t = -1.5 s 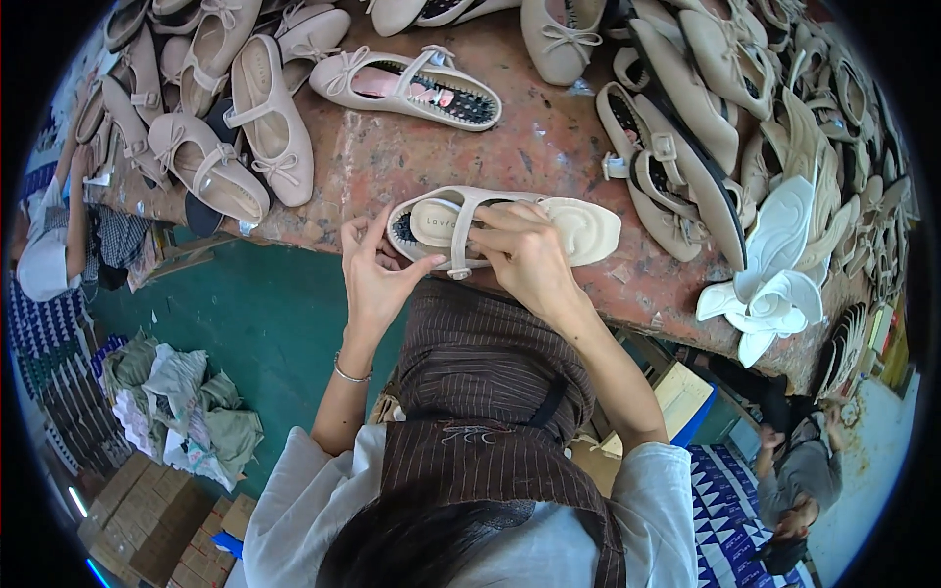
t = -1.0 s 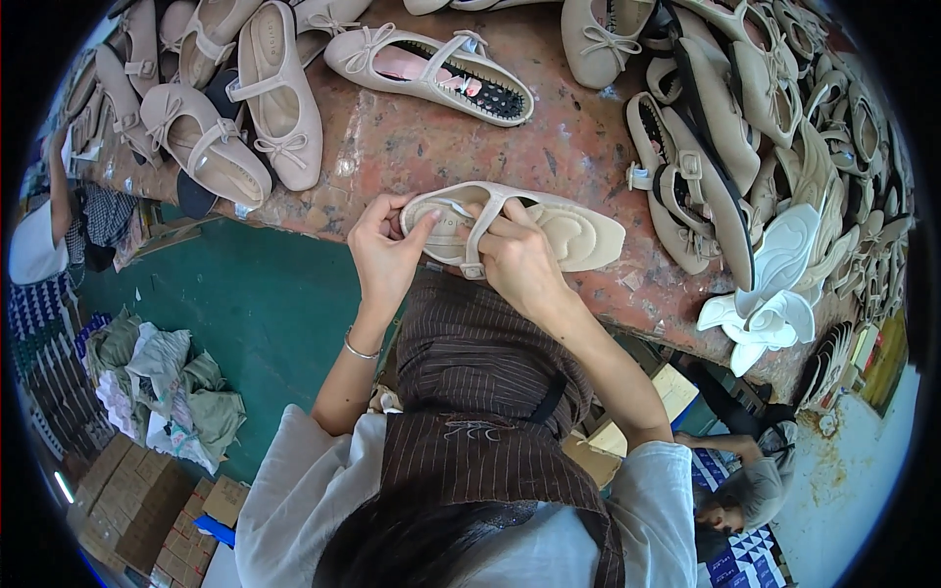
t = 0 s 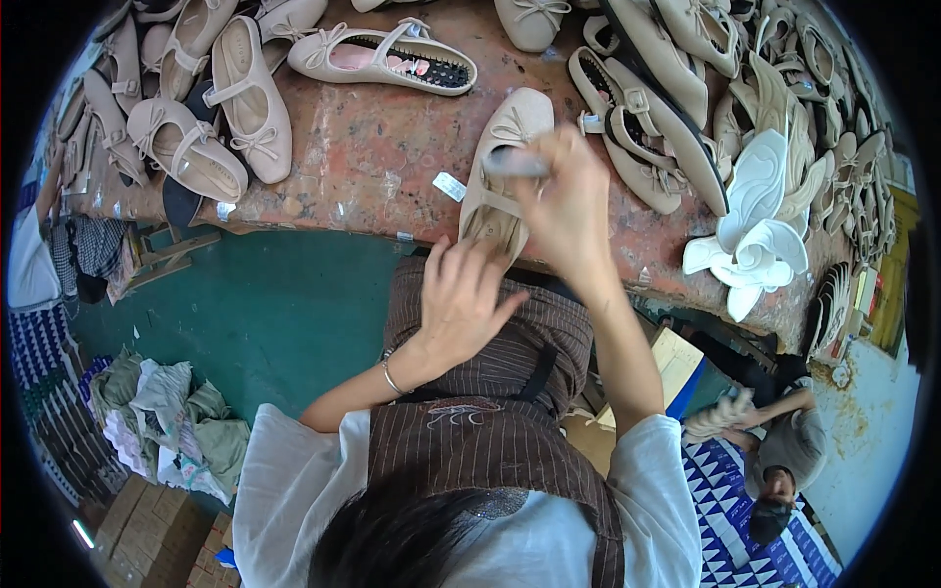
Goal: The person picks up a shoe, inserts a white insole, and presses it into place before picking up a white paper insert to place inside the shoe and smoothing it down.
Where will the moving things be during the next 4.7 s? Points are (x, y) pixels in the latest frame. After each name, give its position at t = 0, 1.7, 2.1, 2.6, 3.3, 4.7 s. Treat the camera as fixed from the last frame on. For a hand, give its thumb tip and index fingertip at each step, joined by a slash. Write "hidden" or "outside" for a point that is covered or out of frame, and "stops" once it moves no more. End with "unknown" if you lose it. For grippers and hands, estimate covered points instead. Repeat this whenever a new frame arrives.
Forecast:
beige bow flat shoe: (503, 179) (354, 45) hidden hidden hidden hidden
beige bow flat shoe: hidden (715, 40) (715, 40) (736, 89) (515, 171) (487, 186)
beige and white insole: hidden hidden hidden (779, 298) (574, 246) (498, 187)
left hand: (510, 292)/(496, 257) (261, 163)/(248, 125) unknown
right hand: (521, 184)/(520, 155) (734, 271)/(751, 232) (774, 256)/(781, 245) (805, 299)/(789, 270) (570, 279)/(578, 224) (465, 198)/(444, 189)

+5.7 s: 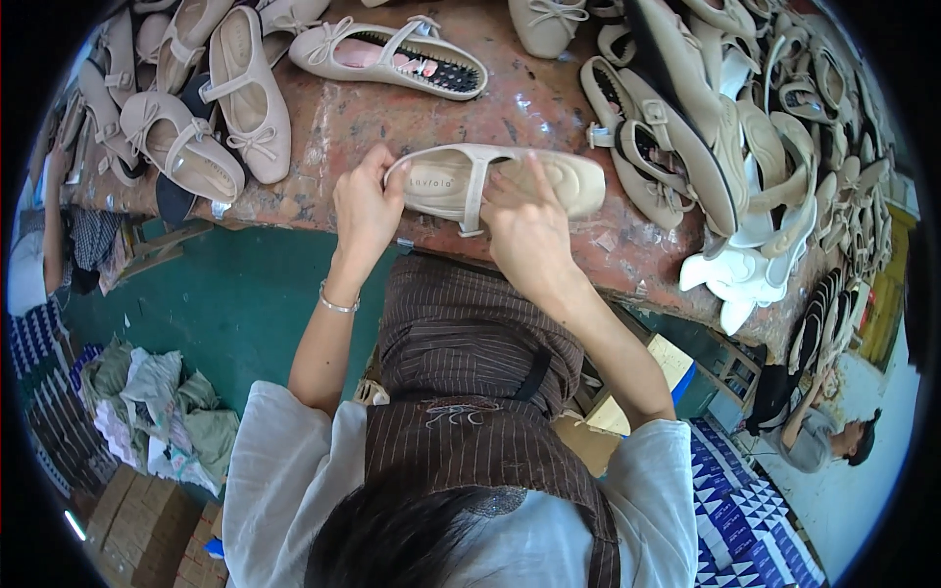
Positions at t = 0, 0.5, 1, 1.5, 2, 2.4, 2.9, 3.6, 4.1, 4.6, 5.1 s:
beige bow flat shoe: (493, 187) (538, 206) (536, 203) (539, 200) (546, 195) (525, 184) hidden hidden hidden hidden hidden
beige bow flat shoe: (679, 66) (679, 66) (679, 66) (679, 66) (679, 66) (679, 66) (679, 66) (679, 66) (680, 58) (663, 119) (491, 208)
beige and white insole: (503, 184) (537, 225) (528, 217) (537, 211) hidden hidden hidden hidden hidden hidden hidden
beige and white insole: hidden hidden hidden hidden hidden hidden (801, 251) (786, 262) (696, 298) (689, 229) (600, 246)
left hand: (405, 168)/(394, 178) (488, 296)/(502, 258) (521, 309)/(530, 280) (524, 291)/(525, 262) (525, 290)/(525, 279) (523, 284)/(527, 256) unknown
right hand: (505, 219)/(493, 198) (530, 230)/(564, 200) (529, 224)/(531, 187) (524, 242)/(544, 197) (530, 197)/(541, 167) (517, 181)/(520, 178) (798, 201)/(818, 206) (818, 262)/(808, 224) (742, 286)/(718, 239) (729, 226)/(707, 188) (568, 264)/(568, 238)

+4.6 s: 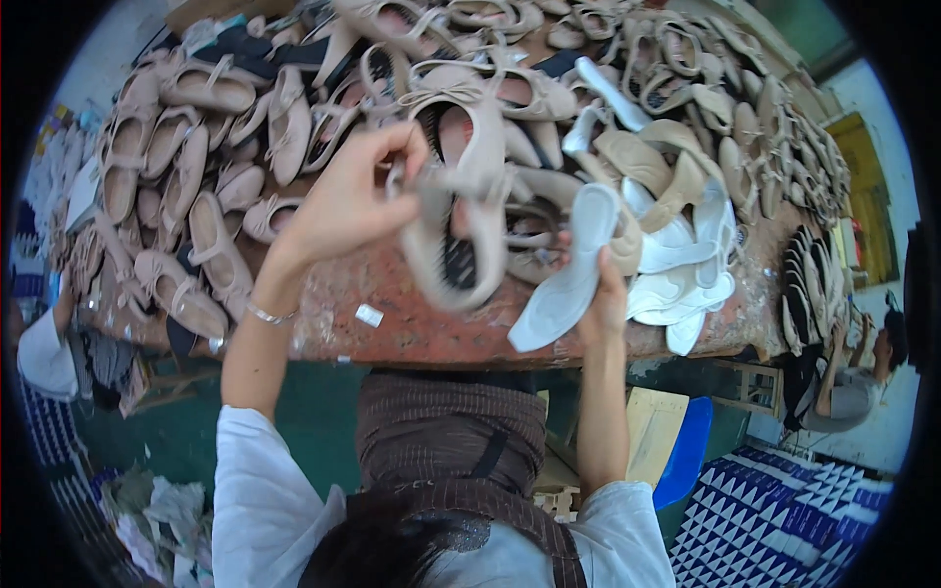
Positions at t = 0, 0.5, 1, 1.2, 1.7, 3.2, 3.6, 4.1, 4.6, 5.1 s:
beige bow flat shoe: (456, 198) (396, 316) (375, 318) (375, 318) (377, 321) (393, 279) (399, 276) (395, 277) (59, 148) hidden
beige bow flat shoe: (507, 91) (507, 91) (507, 91) (507, 91) (507, 91) (507, 91) (507, 91) (507, 91) (507, 91) (489, 72)
beige and white insole: (570, 272) (479, 319) (396, 314) (390, 316) (395, 322) (394, 286) hidden hidden hidden hidden
beige and white insole: hidden hidden hidden hidden hidden hidden hidden hidden (668, 135) (677, 160)
left hand: (414, 197)/(405, 179) (351, 297)/(344, 269) (348, 340)/(313, 301) (347, 338)/(314, 305) (331, 313)/(324, 311) (429, 373)/(426, 344) (430, 369)/(427, 342) (418, 347)/(407, 325) (69, 193)/(63, 186) (451, 107)/(461, 91)
right hand: (605, 249)/(576, 227) (460, 343)/(449, 321) (375, 333)/(369, 328) (368, 335)/(359, 331) (363, 339)/(350, 330) (395, 307)/(385, 272) (401, 289)/(398, 263) (381, 291)/(381, 271) (705, 175)/(706, 151) (685, 178)/(698, 163)

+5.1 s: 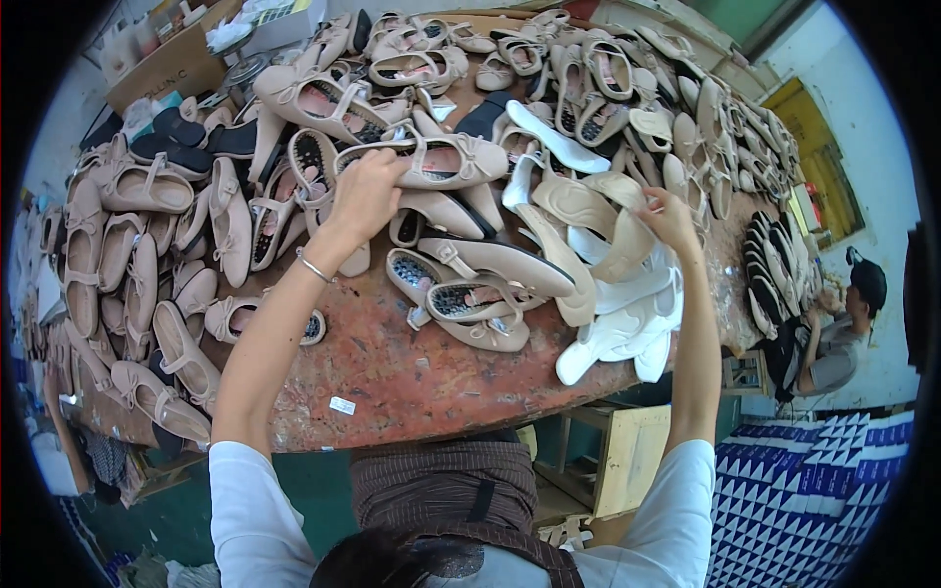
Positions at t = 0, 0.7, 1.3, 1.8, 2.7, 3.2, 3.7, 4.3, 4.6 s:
beige bow flat shoe: (423, 162) (318, 163) (311, 211) (306, 258) stops
beige bow flat shoe: (434, 210) (444, 201) (411, 175) (370, 402) (363, 405) (364, 407) (366, 411) (362, 390) (364, 376)
beige and white insole: (625, 194) (666, 174) (638, 323) (472, 374) (379, 402) (384, 404) (390, 407) (374, 378) (381, 408)
left hand: (392, 188)/(401, 170) (398, 197)/(427, 176) (339, 175)/(349, 166) (324, 408)/(294, 391) (346, 427)/(307, 405) (336, 418)/(312, 408) (315, 406)/(312, 407) (382, 447)/(367, 442) (420, 435)/(406, 399)
right hand: (635, 211)/(647, 191) (672, 189)/(688, 173) (648, 304)/(625, 302) (488, 390)/(474, 361) (361, 419)/(354, 418) (362, 416)/(350, 415) (362, 435)/(335, 423) (370, 346)/(380, 303) (384, 423)/(372, 395)

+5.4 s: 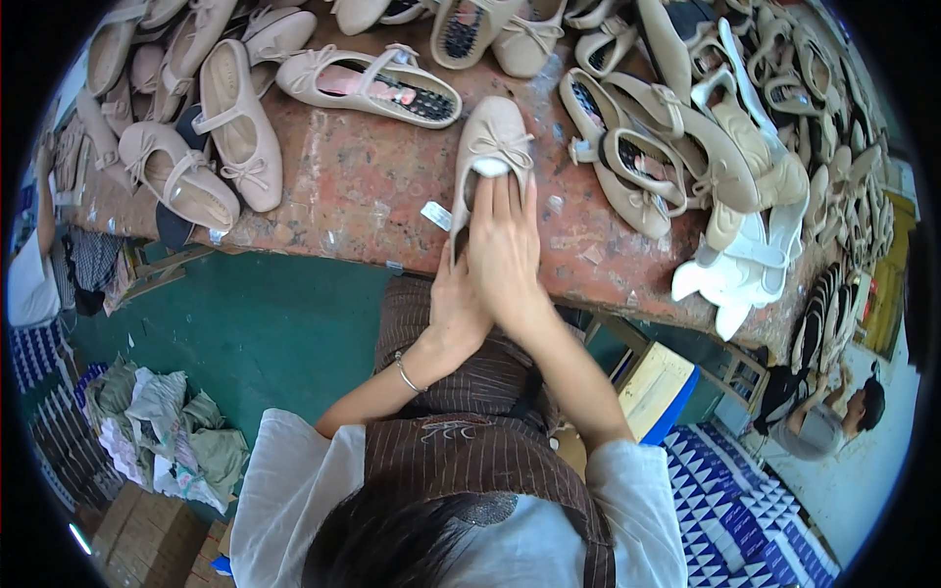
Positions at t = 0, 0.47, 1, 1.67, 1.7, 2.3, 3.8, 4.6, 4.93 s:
beige bow flat shoe: (490, 188) (461, 169) hidden (286, 13) stops
beige bow flat shoe: (369, 85) (369, 85) (369, 85) (362, 138) (369, 150) (476, 239) (486, 244) (498, 223) (502, 213)
beige and white insole: hidden (772, 183) (763, 184) (784, 283) (761, 286) (583, 266) (495, 248) stops
left hand: (502, 281)/(502, 245) (484, 263)/(484, 242) unknown
right hand: (479, 219)/(491, 183) (461, 176)/(466, 161) (757, 187)/(764, 197) (774, 292)/(779, 258) (761, 288)/(765, 261) (563, 284)/(560, 246) (451, 264)/(426, 235) (519, 218)/(543, 175) (487, 278)/(495, 236)

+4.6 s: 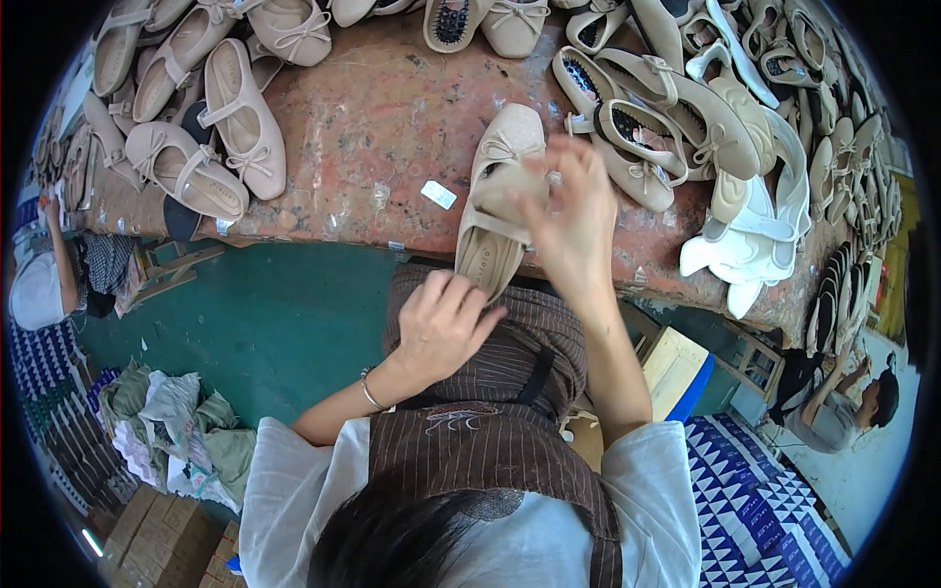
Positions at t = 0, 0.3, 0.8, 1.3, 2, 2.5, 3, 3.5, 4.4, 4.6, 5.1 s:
beige bow flat shoe: (500, 201) (505, 196) (501, 193) (477, 194) hidden hidden hidden hidden hidden hidden hidden
beige bow flat shoe: (609, 132) (609, 132) (609, 132) (609, 132) (609, 132) (592, 150) (485, 214) (485, 223) (489, 228) (488, 230) (485, 216)
beige and white insole: hidden hidden hidden hidden (754, 129) (844, 176) (672, 267) (556, 233) (498, 228) (500, 231) (497, 212)
left hand: (492, 307)/(477, 289) (502, 300)/(513, 258) (502, 299)/(508, 267) (500, 290)/(499, 259) unknown
right hand: (520, 194)/(542, 150) (492, 258)/(499, 215) (490, 202)/(501, 171) (481, 194)/(489, 180) (763, 156)/(775, 147) (855, 196)/(859, 165) (693, 251)/(678, 220) (532, 252)/(517, 233) (454, 242)/(453, 230) (449, 248)/(431, 227) (489, 246)/(471, 225)

